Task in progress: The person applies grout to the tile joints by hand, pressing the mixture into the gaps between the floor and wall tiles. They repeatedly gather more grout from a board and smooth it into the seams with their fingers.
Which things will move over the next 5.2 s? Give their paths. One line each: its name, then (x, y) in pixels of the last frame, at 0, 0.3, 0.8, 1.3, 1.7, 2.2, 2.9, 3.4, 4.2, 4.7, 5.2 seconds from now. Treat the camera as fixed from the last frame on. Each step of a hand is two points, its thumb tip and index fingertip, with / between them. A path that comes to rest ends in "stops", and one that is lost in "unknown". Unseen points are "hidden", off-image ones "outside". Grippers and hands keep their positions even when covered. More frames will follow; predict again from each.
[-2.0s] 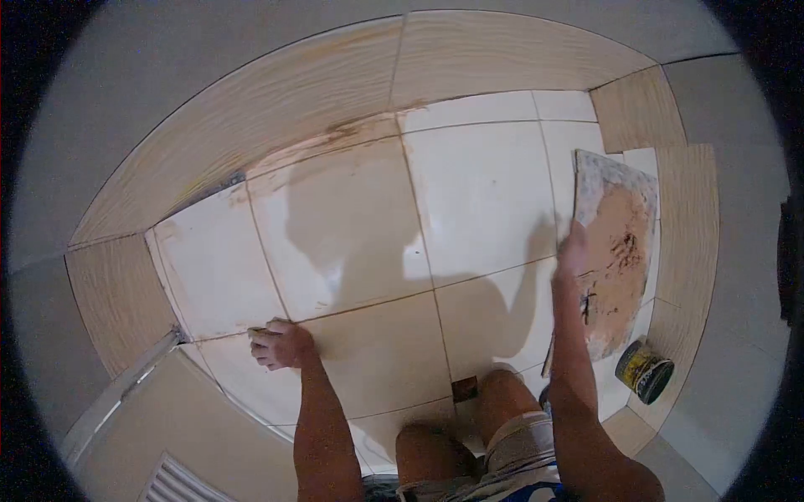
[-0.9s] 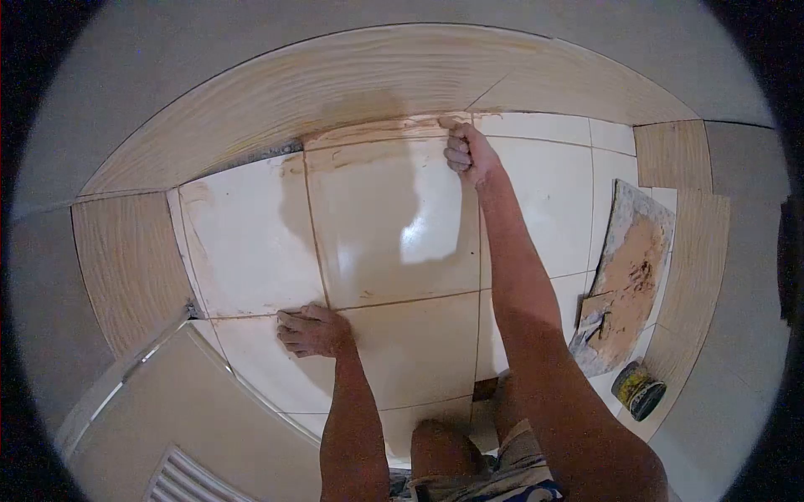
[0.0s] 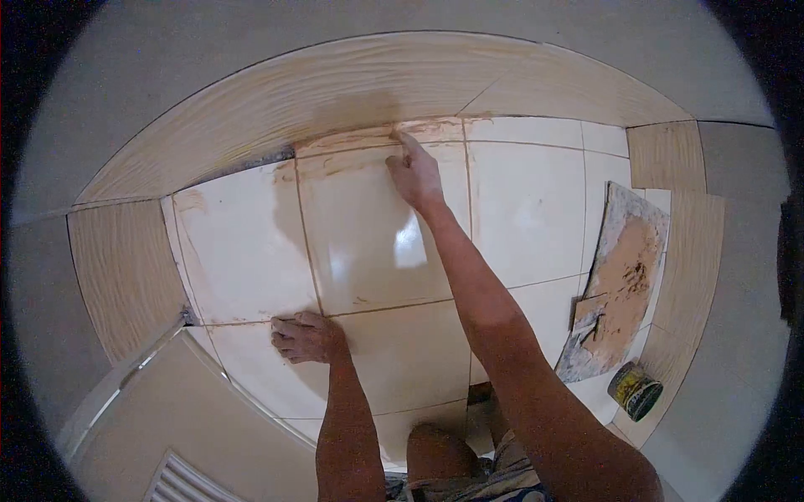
right hand: (393, 158)/(399, 132) (480, 132)/(478, 120) (476, 124)/(495, 118) (419, 140)/(452, 121) (404, 149)/(420, 120) (454, 149)/(473, 122) (496, 143)/(497, 127) (463, 124)/(490, 108) (421, 139)/(424, 122) (595, 243)/(599, 236) (613, 280)/(634, 272)

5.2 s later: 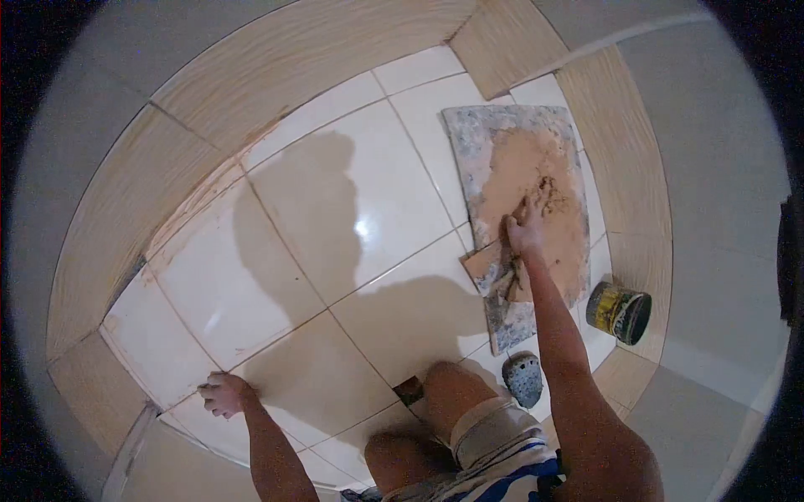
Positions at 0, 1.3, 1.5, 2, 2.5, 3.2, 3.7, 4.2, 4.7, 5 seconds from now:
right hand: (514, 212)/(534, 192) (250, 150)/(294, 109) (260, 163)/(277, 114) (265, 155)/(294, 110) (262, 154)/(295, 115) (292, 134)/(280, 120) (280, 122)/(282, 126) (286, 117)/(306, 98) (251, 163)/(271, 135) (258, 173)/(269, 132)

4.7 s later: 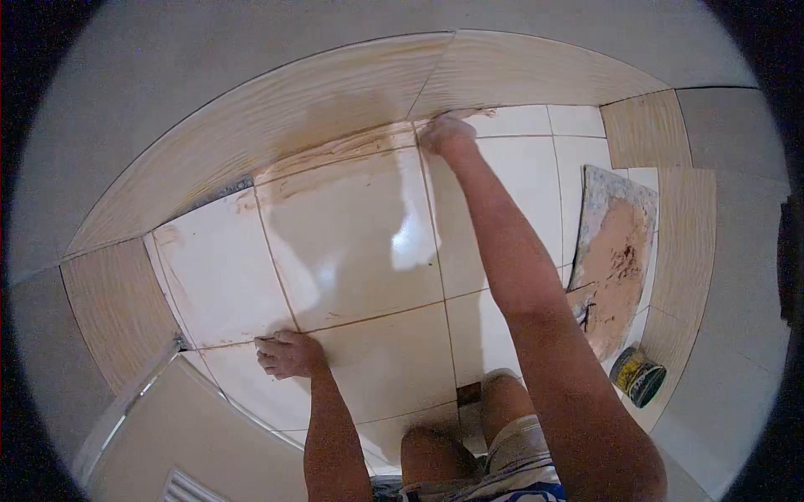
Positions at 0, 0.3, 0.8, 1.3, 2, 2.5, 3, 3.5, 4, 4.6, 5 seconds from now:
right hand: (420, 136)/(443, 119) (437, 152)/(455, 118) (443, 162)/(454, 145) (607, 274)/(624, 253) (549, 202)/(545, 189) (450, 122)/(486, 110) (442, 137)/(469, 115) (430, 146)/(438, 132) (389, 138)/(421, 112) (447, 119)/(495, 112) (444, 135)/(485, 109)

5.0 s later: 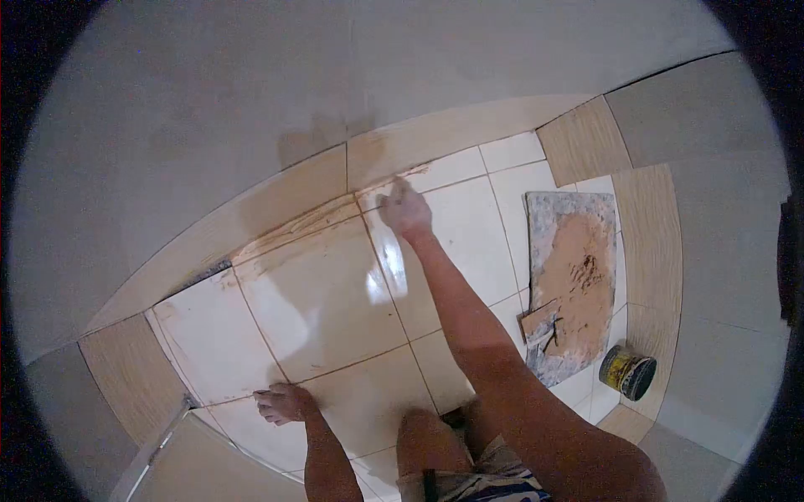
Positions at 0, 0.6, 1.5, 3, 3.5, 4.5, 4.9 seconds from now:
small yellowish sponge: (259, 397) (258, 397) (263, 398) (300, 387) (296, 400) (295, 389) (298, 387)
left hand: (270, 388)/(255, 397) (269, 389)/(253, 397) (271, 389)/(258, 397) (304, 378)/(304, 386) stops
right hand: (382, 201)/(416, 168) (390, 204)/(425, 170) (379, 235)/(383, 212) (553, 284)/(546, 284) (357, 205)/(357, 189) (358, 208)/(382, 181) (344, 216)/(353, 196)

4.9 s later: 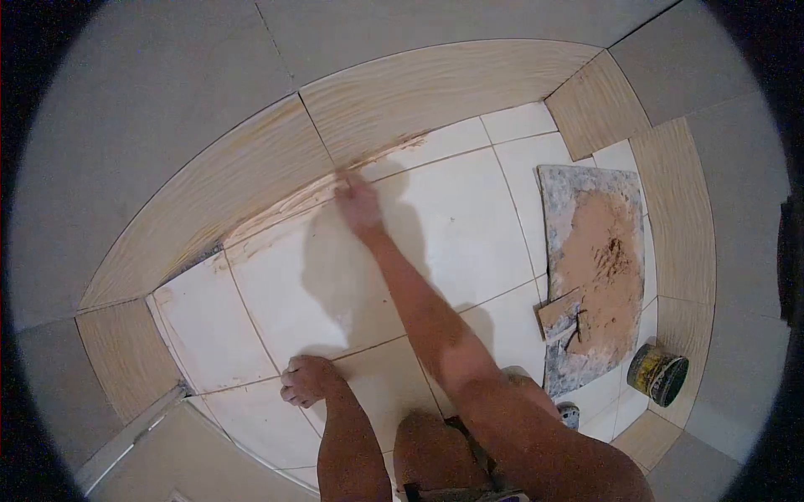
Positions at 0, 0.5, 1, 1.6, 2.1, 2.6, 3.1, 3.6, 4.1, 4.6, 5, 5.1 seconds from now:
right hand: (331, 191)/(342, 171) (370, 178)/(403, 145) (468, 181)/(481, 170) (588, 265)/(604, 248) (519, 222)/(513, 209) (402, 149)/(427, 122) (378, 171)/(407, 150) (371, 174)/(409, 140) (388, 179)/(415, 149) (379, 178)/(404, 148) (393, 184)/(382, 152) (416, 172)/(399, 145)

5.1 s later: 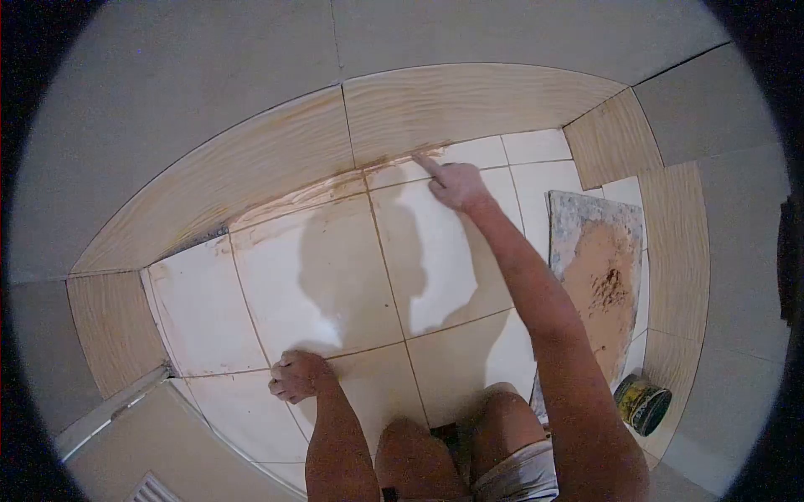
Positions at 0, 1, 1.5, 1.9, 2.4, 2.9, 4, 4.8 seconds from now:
right hand: (434, 182)/(421, 153) (476, 212)/(485, 190) (602, 311)/(617, 287) (590, 316)/(611, 291) (589, 316)/(595, 309) (456, 164)/(449, 150) (443, 161)/(483, 140) (432, 159)/(447, 141)

